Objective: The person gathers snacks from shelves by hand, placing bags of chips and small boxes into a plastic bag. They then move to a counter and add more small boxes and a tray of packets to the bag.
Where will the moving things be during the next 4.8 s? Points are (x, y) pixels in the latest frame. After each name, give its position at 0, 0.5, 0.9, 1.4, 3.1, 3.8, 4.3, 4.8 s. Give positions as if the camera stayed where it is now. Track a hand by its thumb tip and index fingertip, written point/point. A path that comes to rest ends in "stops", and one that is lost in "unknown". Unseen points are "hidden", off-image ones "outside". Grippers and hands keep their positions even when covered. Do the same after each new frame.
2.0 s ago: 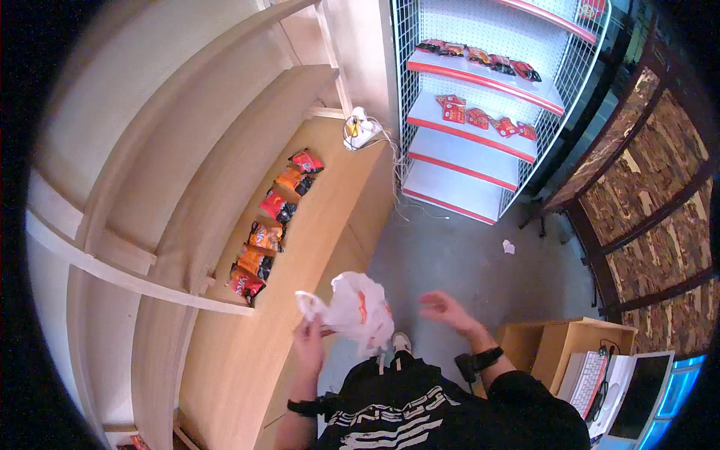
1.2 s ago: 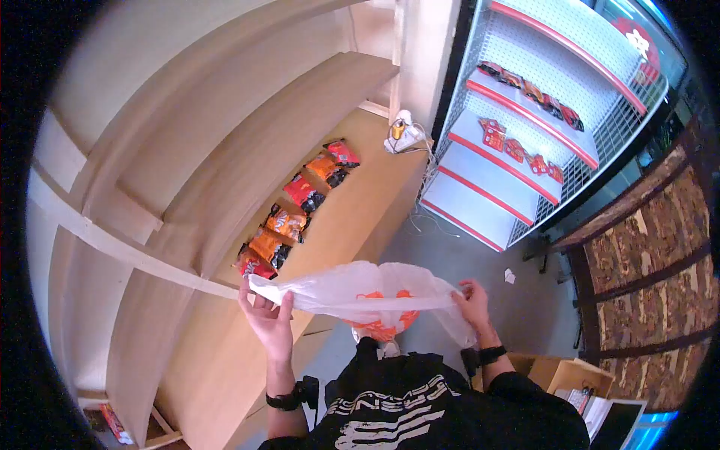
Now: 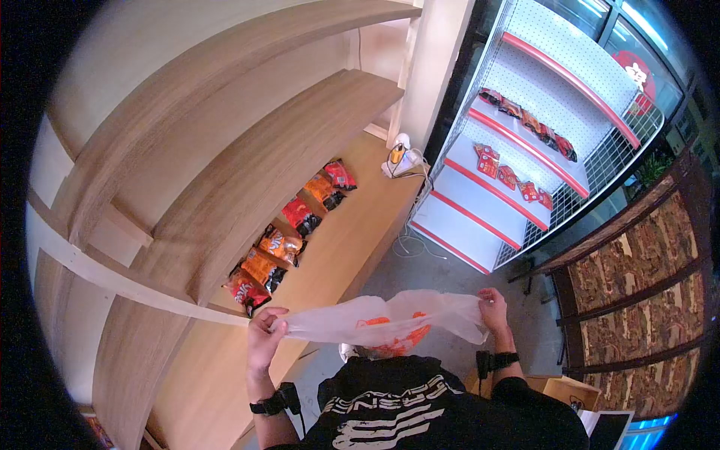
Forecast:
white plastic bag with orange print: (385, 322) (367, 323) (370, 314) (396, 332) (430, 299) (366, 328) (335, 323) (297, 345)
left hand: (287, 321)/(284, 314) (281, 328)/(276, 321) (289, 313)/(300, 324) (322, 298)/(337, 313) (387, 367)/(382, 362) (329, 353)/(315, 350) (302, 353)/(295, 341) (289, 358)/(285, 348)
right hand: (476, 303)/(480, 292) (458, 315)/(459, 310) (451, 285)/(444, 289) (463, 323)/(464, 330) (470, 332)/(464, 323) (405, 286)/(398, 271) (364, 274)/(362, 249) (264, 312)/(245, 291)

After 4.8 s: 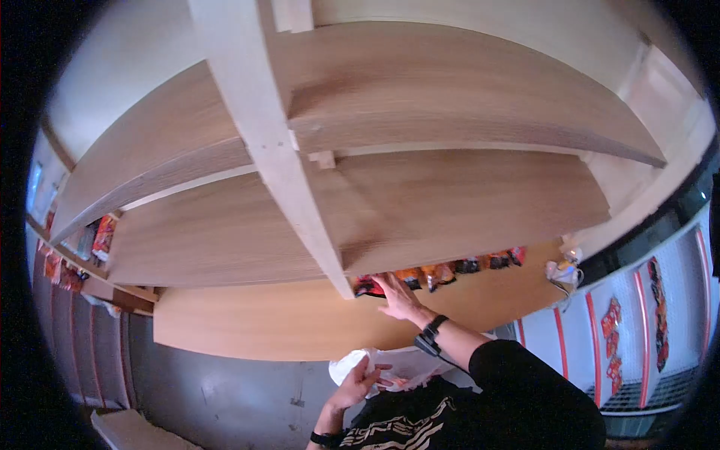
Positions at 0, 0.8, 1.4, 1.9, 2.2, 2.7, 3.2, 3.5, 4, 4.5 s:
white plastic bag with orange print: (394, 367) (401, 379) (423, 387) (432, 393) (439, 392) (444, 388) (460, 385) (447, 389) (438, 385) (439, 393)
red chip bag: (368, 286) (383, 305) (437, 320) (451, 326) (439, 318) (447, 328) (440, 366) (434, 373) (433, 387) (437, 402)
left hand: (378, 372)/(379, 358) (384, 393)/(375, 378) (386, 405)/(375, 394) (404, 402)/(383, 393) (409, 398)/(384, 388) (420, 396)/(394, 385) (426, 396)/(406, 384) (442, 394)/(422, 381) (420, 402)/(396, 390) (402, 423)/(398, 420)
right hand: (379, 309)/(379, 280) (405, 334)/(390, 322) (447, 329)/(447, 306) (461, 333)/(457, 313) (452, 327)/(441, 303) (462, 329)/(449, 311) (448, 351)/(444, 358) (437, 360)/(437, 367) (427, 352)/(417, 354) (402, 291)/(404, 257)

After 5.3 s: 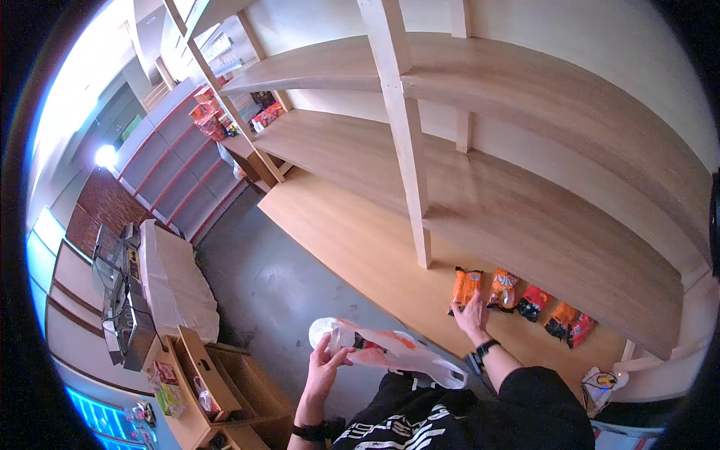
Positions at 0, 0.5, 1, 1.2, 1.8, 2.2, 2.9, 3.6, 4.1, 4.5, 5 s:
white plastic bag with orange print: (388, 350) (387, 357) (414, 378) (401, 380) (420, 375) (421, 368) (416, 376) (390, 381) (380, 402) (386, 410) (404, 398)
red chip bag: (369, 348) (370, 352) (400, 373) hidden hidden hidden hidden hidden hidden hidden hidden
orange and black chip bag: (465, 290) (463, 311) (432, 365) (417, 380) (420, 373) (414, 366) (390, 375) hidden hidden hidden hidden
orange and white chip bag: (503, 290) (503, 290) (503, 290) (503, 290) (503, 290) (503, 290) (489, 291) (415, 374) (377, 376) hidden hidden
left hand: (347, 350)/(339, 333) (344, 356)/(337, 337) (376, 365)/(365, 335) (390, 377)/(380, 343) (407, 385)/(399, 346) (387, 373)/(379, 339) (365, 381)/(353, 349) (359, 372)/(360, 347) (348, 404)/(353, 375) (344, 399)/(351, 384) (360, 387)/(357, 389)
right hand: (453, 307)/(478, 290) (454, 324)/(471, 316) (440, 358)/(431, 356) (418, 373)/(414, 373) (417, 361)/(415, 369) (439, 336)/(435, 336) (478, 311)/(490, 285) (434, 378)/(426, 358) (384, 374)/(379, 367) (436, 384)/(437, 377) (489, 356)/(488, 351)

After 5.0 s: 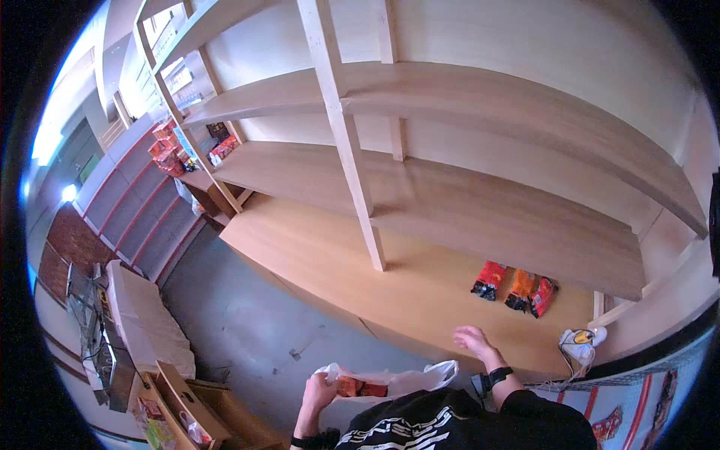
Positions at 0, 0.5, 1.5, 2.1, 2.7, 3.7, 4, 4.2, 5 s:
white plastic bag with orange print: (385, 384) (406, 372) (374, 386) (371, 360) (400, 366) (401, 353) (402, 356) (395, 359) (365, 372)
red and black chip bag: (488, 280) (486, 278) (463, 311) (363, 377) (382, 364) hidden hidden hidden hidden
orange and black chip bag: (520, 290) (520, 290) (520, 290) (520, 290) (520, 290) (518, 291) (506, 291) (489, 299) (473, 321)
left hand: (341, 379)/(338, 383) (347, 375)/(350, 378) (314, 380)/(316, 376) (330, 378)/(326, 358) (340, 362)/(337, 348) (340, 354)/(336, 347) (340, 352)/(337, 345) unknown
right hand: (456, 333)/(454, 331) (475, 281)/(489, 266) (461, 327)/(470, 309) (364, 376)/(363, 375) (454, 325)/(455, 319) (516, 290)/(535, 279) (503, 297)/(514, 289) (488, 309)/(497, 298) (468, 342)/(486, 321)

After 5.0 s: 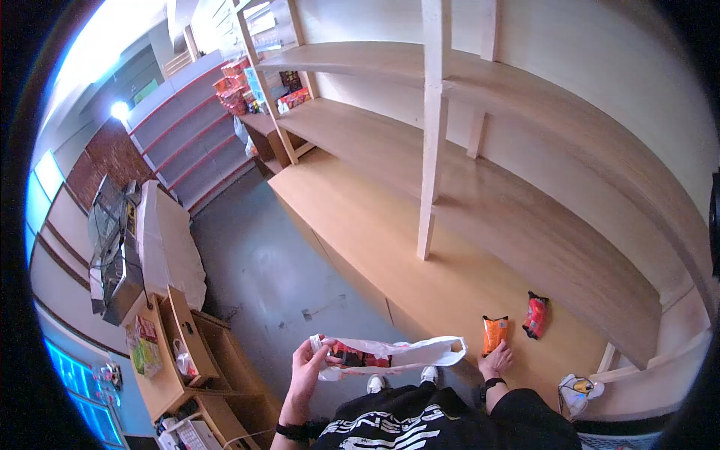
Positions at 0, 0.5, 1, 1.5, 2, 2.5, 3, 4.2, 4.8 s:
white plastic bag with orange print: (385, 355) (362, 364) (351, 361) (377, 363) (424, 350) (429, 342) (410, 345) (369, 344) (431, 409)
orange and black chip bag: (494, 335) (448, 314) (351, 366) (406, 346) (382, 349) (408, 339) (383, 341) hidden hidden
red chip bag: (536, 315) (536, 315) (536, 315) (536, 315) (536, 315) (536, 309) (480, 309) hidden hidden
left hand: (325, 346)/(325, 336) (311, 351)/(312, 340) (321, 359)/(321, 341) (325, 345)/(334, 332) (365, 335)/(369, 322) (365, 332)/(366, 324) (349, 332)/(349, 322) (342, 342)/(353, 334) (407, 394)/(418, 384)
right hand: (482, 354)/(505, 340) (454, 337)/(455, 326) (367, 375)/(367, 364) (425, 360)/(419, 347) (397, 356)/(395, 346) (524, 314)/(545, 305) (482, 319)/(480, 311) (424, 392)/(435, 384) (449, 430)/(460, 425)

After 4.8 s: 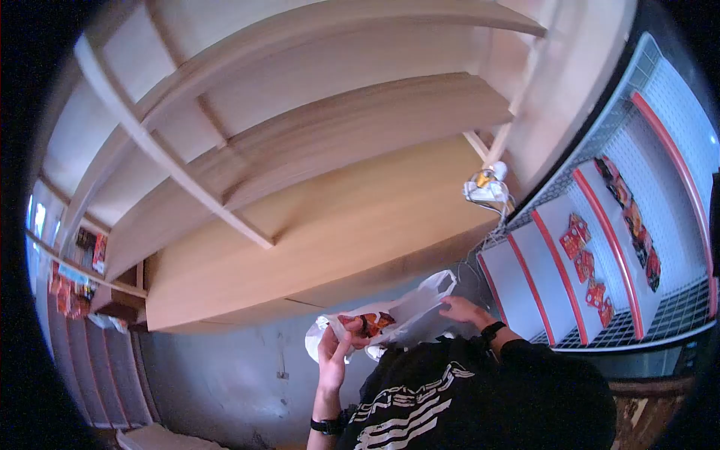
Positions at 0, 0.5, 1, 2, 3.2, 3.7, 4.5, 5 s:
white plastic bag with orange print: (380, 321) (483, 307) (527, 309) (536, 282) (574, 291) (604, 300) (577, 291) (571, 288)
red and black snack bag: (651, 270) (651, 270) (651, 270) (653, 268) (544, 324) (531, 291) hidden hidden
red and black snack bag: (642, 242) (642, 242) (642, 242) (642, 242) (642, 242) (642, 242) (644, 244) (645, 258)
left hand: (348, 334)/(349, 319) (436, 324)/(427, 312) (497, 311)/(486, 303) (514, 262)/(511, 259) (568, 280)/(570, 268) (595, 275)/(596, 267) (567, 262)/(568, 255) (562, 254)/(561, 249)
right hand: (439, 313)/(441, 301) (528, 289)/(533, 282) (540, 312)/(541, 309) (657, 256)/(666, 254) (581, 324)/(574, 320) (565, 291)/(559, 285) (632, 245)/(642, 240) (636, 265)/(646, 264)

